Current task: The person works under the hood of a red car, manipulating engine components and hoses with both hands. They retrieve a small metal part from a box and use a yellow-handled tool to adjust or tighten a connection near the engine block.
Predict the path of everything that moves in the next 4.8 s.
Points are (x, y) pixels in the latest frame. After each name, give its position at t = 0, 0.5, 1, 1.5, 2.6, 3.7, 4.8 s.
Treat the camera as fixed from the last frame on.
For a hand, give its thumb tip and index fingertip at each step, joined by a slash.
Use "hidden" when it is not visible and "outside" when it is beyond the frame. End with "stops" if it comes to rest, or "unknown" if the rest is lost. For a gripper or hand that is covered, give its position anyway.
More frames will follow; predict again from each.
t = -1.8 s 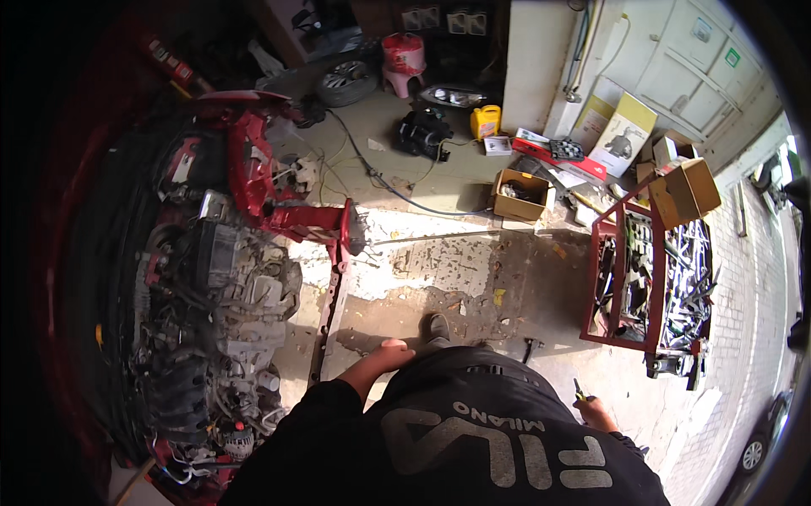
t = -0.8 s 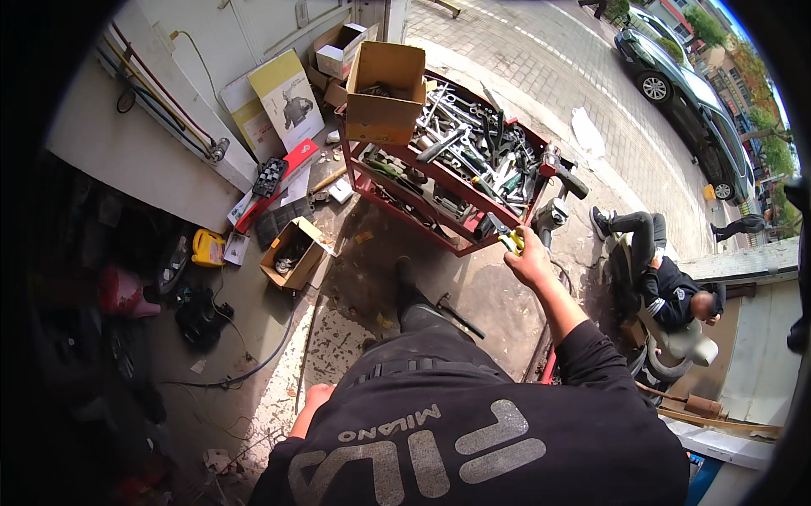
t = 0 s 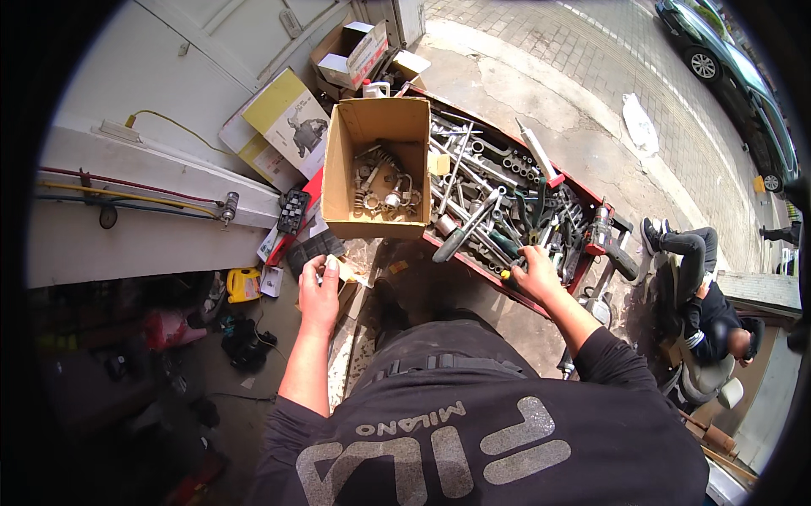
open orange cardboard box: (378, 167) (375, 171) (340, 150) (322, 147) (357, 152) (366, 167) (365, 166)
yellow-handled pliers: (495, 241) (444, 204) stops
green-handled pliers: (531, 206) (531, 206) (531, 206) (531, 206) (531, 206) (531, 206) (481, 203)
left hand: (331, 264)/(325, 261) (336, 209)/(337, 202) (276, 200)/(284, 191) (257, 193)/(263, 187) (292, 188)/(297, 181) (309, 199)/(313, 203) (310, 198)/(313, 202)
right hand: (517, 268)/(522, 252) (517, 303)/(523, 290) (517, 313)/(518, 302) (548, 274)/(551, 279) (468, 318)/(474, 311) (526, 283)/(539, 272) (462, 259)/(468, 246)

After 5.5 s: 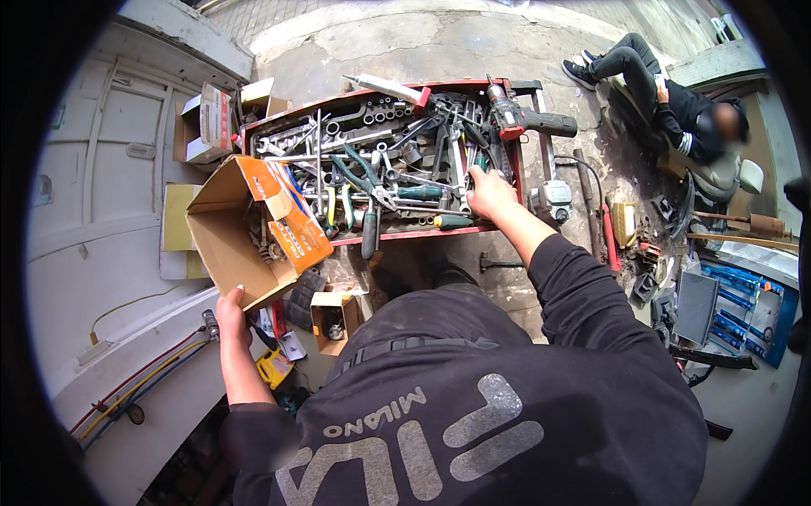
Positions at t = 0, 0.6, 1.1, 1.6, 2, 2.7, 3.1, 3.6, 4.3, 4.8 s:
green-handled screwdriver: (479, 161) (474, 243) (470, 177) (470, 177) (470, 177) hidden hidden hidden hidden hidden
black-handled ratchet wrench: (262, 336) (263, 336) (264, 335) (377, 409) (516, 431) (562, 443) (544, 493) outside outside outside
left hand: (239, 286)/(246, 288) (239, 287)/(247, 286) (213, 284)/(233, 285) (355, 370)/(354, 369) (484, 415)/(486, 412) (552, 459)/(545, 457) (548, 504)/(541, 505) outside outside outside
right hand: (472, 190)/(477, 177) (471, 255)/(471, 241) (466, 273)/(462, 256) (466, 280)/(455, 267) (447, 302)/(432, 296) (520, 460)/(509, 461) (542, 488)/(538, 483) outside outside outside

